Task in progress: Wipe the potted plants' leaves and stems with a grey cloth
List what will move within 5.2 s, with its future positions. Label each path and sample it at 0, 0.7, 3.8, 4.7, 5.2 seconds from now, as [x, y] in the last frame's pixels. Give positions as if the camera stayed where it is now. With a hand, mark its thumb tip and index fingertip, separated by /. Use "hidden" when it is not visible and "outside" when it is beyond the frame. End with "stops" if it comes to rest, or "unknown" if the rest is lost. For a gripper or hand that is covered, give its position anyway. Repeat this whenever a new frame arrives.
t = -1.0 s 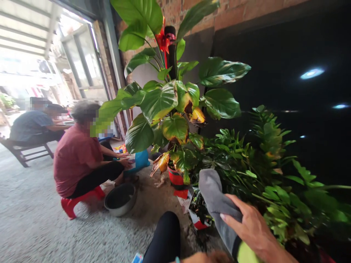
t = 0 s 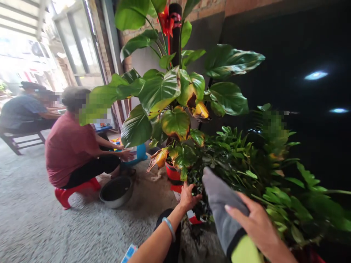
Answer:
grey and yellow-green cloth: [228, 216] [232, 194] [220, 218] [198, 228] [196, 228]
right hand: [227, 203]/[223, 195] [232, 193]/[233, 189] [226, 201]/[224, 200] [207, 215]/[208, 209] [204, 211]/[205, 204]

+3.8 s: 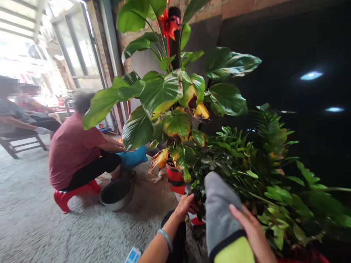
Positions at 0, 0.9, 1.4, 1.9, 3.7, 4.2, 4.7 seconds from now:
grey and yellow-green cloth: [224, 218] [202, 229] [200, 229] [203, 229] [203, 183] [203, 195] [206, 206]
right hand: [229, 201]/[227, 200] [210, 215]/[211, 209] [208, 212]/[207, 204] [213, 212]/[215, 206] [207, 184]/[206, 172] [202, 193]/[203, 183] [206, 197]/[205, 188]

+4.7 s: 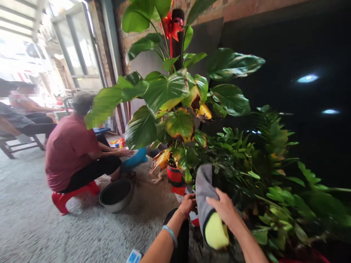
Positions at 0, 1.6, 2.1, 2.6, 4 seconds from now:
grey and yellow-green cloth: [209, 207] [208, 227] [201, 222] [204, 225] [228, 199]
right hand: [209, 198]/[207, 189] [214, 215]/[214, 206] [202, 206]/[200, 197] [209, 213]/[204, 211] [230, 193]/[227, 190]

